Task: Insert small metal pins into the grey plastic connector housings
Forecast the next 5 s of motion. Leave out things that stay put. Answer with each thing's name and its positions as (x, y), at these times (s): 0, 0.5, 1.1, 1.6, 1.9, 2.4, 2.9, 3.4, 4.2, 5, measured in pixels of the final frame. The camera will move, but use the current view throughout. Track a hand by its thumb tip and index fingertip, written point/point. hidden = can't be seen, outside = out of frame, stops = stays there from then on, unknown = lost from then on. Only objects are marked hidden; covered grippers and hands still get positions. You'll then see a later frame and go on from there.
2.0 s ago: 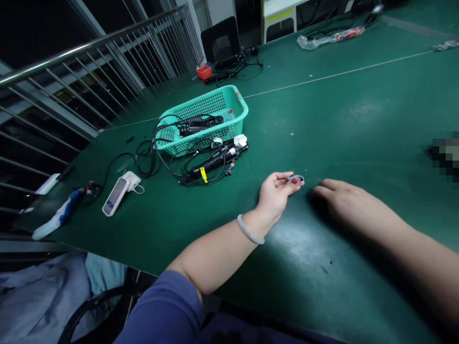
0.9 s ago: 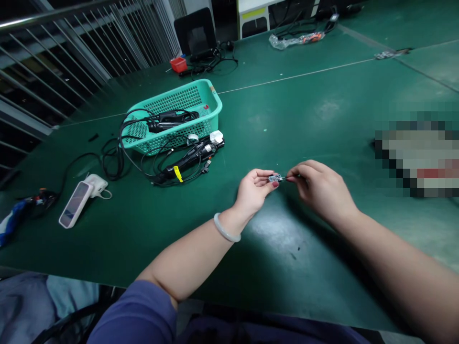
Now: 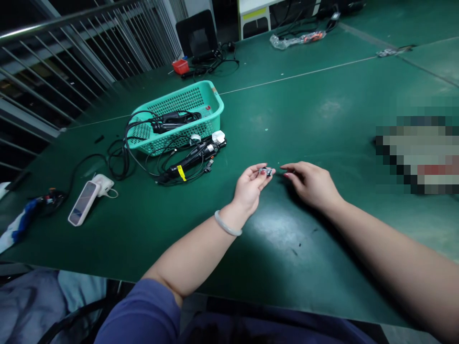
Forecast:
grey plastic connector housing: (268, 171) (216, 191) (202, 194) (272, 168) (264, 168) (269, 177) (277, 179) stops
left hand: (267, 172)/(265, 167) (214, 187)/(214, 183) (203, 192)/(207, 189) (272, 165)/(280, 164) (263, 165)/(267, 163) (267, 174)/(269, 170) (276, 179)/(279, 172) (283, 182)/(283, 172) (285, 185)/(284, 168) (285, 187)/(285, 170)
right hand: (286, 173)/(280, 169) (283, 176)/(277, 174) (286, 178)/(278, 176) (292, 176)/(283, 174) (288, 182)/(281, 178) (291, 175)/(284, 173) (285, 177)/(282, 178) stops

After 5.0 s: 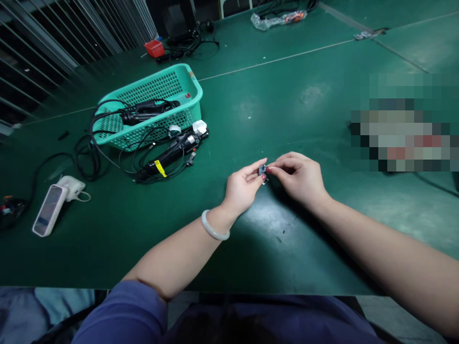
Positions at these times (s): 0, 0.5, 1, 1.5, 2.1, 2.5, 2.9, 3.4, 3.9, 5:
grey plastic connector housing: (262, 170) (262, 171) (247, 162) (250, 166) (260, 169) (262, 171) (262, 171) (261, 173) (261, 171) (251, 167)
left hand: (267, 177)/(267, 160) (269, 178)/(267, 166) (252, 165)/(249, 159) (251, 167)/(253, 159) (265, 170)/(257, 165) (264, 173)/(259, 161) (269, 176)/(262, 166) (275, 178)/(261, 169) (273, 178)/(260, 170) (253, 166)/(250, 162)
right hand: (269, 167)/(267, 170) (267, 168)/(267, 171) (271, 171)/(267, 171) (270, 169)/(265, 172) (271, 165)/(267, 166) (274, 165)/(265, 163) (272, 167)/(272, 159) (271, 168)/(265, 162) (270, 169)/(262, 164) (268, 166)/(263, 168)

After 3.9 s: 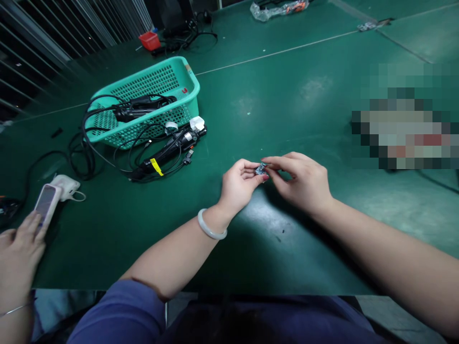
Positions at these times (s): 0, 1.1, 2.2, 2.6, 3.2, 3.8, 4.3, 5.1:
grey plastic connector housing: (260, 169) (250, 165) (251, 165) (258, 169) (252, 163) (251, 163) (254, 165) (259, 170)
left hand: (272, 177)/(259, 169) (252, 165)/(248, 160) (255, 167)/(250, 160) (265, 174)/(256, 166) (257, 166)/(251, 162) (253, 163)/(248, 160) (261, 169)/(251, 164) (268, 172)/(257, 168)
right hand: (270, 168)/(261, 162) (267, 164)/(262, 167) (273, 165)/(271, 168) (271, 165)/(272, 169) (268, 167)/(264, 168) (261, 174)/(262, 176) (265, 166)/(265, 170) (267, 166)/(267, 169)

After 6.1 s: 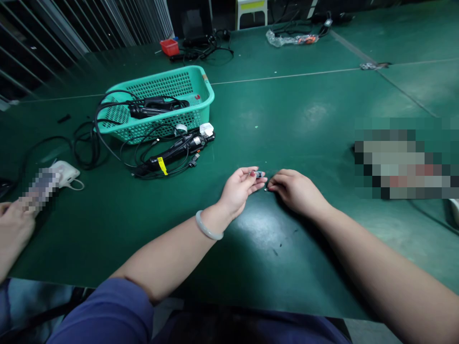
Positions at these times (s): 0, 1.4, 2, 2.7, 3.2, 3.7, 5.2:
grey plastic connector housing: (259, 175) (264, 181) (262, 176) (198, 197) (204, 195) (259, 174) (256, 181)
small metal pin: (268, 188) (272, 180) hidden hidden hidden hidden hidden
left hand: (255, 173)/(257, 171) (270, 185)/(261, 178) (262, 177)/(258, 175) (201, 191)/(197, 190) (207, 195)/(208, 193) (262, 173)/(265, 172) (260, 182)/(255, 176)
right hand: (272, 186)/(269, 190) (277, 177)/(270, 182) (279, 174)/(273, 177) (273, 177)/(271, 181) (274, 179)/(271, 183) (277, 179)/(274, 181) (275, 198)/(268, 195)

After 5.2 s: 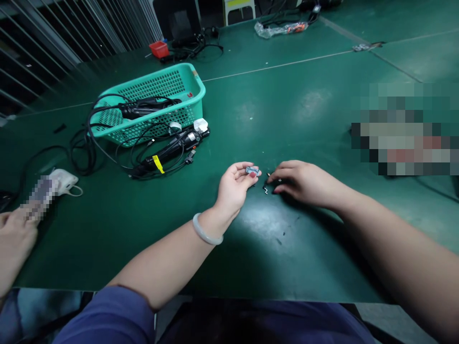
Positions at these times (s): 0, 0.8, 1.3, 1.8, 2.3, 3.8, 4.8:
grey plastic connector housing: (253, 171) (258, 172) (255, 172) (259, 175) (262, 175) (250, 171) (259, 176)
left hand: (257, 172)/(252, 166) (266, 179)/(262, 164) (266, 179)/(262, 164) (264, 182)/(265, 161) (268, 182)/(266, 162) (251, 170)/(255, 162) (265, 184)/(257, 173)
right hand: (275, 187)/(267, 185) (271, 175)/(266, 174) (267, 175)/(268, 177) (269, 174)/(265, 174) (269, 175)/(266, 174) (272, 174)/(268, 177) (273, 171)/(270, 176)

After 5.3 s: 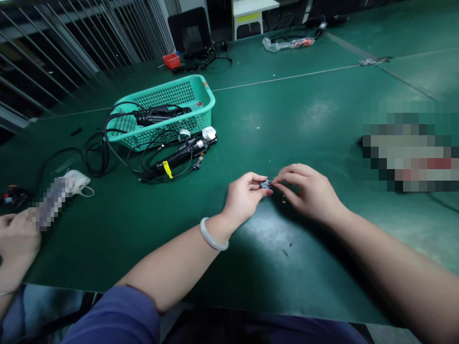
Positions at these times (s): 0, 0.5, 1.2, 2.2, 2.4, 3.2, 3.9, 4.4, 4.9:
grey plastic connector housing: (265, 184) (273, 188) (278, 193) (268, 184) (269, 186) (261, 175) (263, 180) stops
left hand: (273, 191)/(266, 180) (278, 187)/(278, 181) (283, 189)/(287, 181) (277, 190)/(266, 180) (282, 194)/(266, 182) (264, 176)/(259, 172) (271, 182)/(259, 176) (273, 184)/(260, 177) (271, 179)/(261, 176)
right hand: (277, 183)/(273, 186) (289, 182)/(279, 191) (289, 185)/(281, 196) (282, 182)/(278, 182) (278, 183)/(274, 184) (284, 180)/(276, 179) (276, 181)/(273, 181) (280, 181)/(276, 185) (276, 183)/(273, 180)

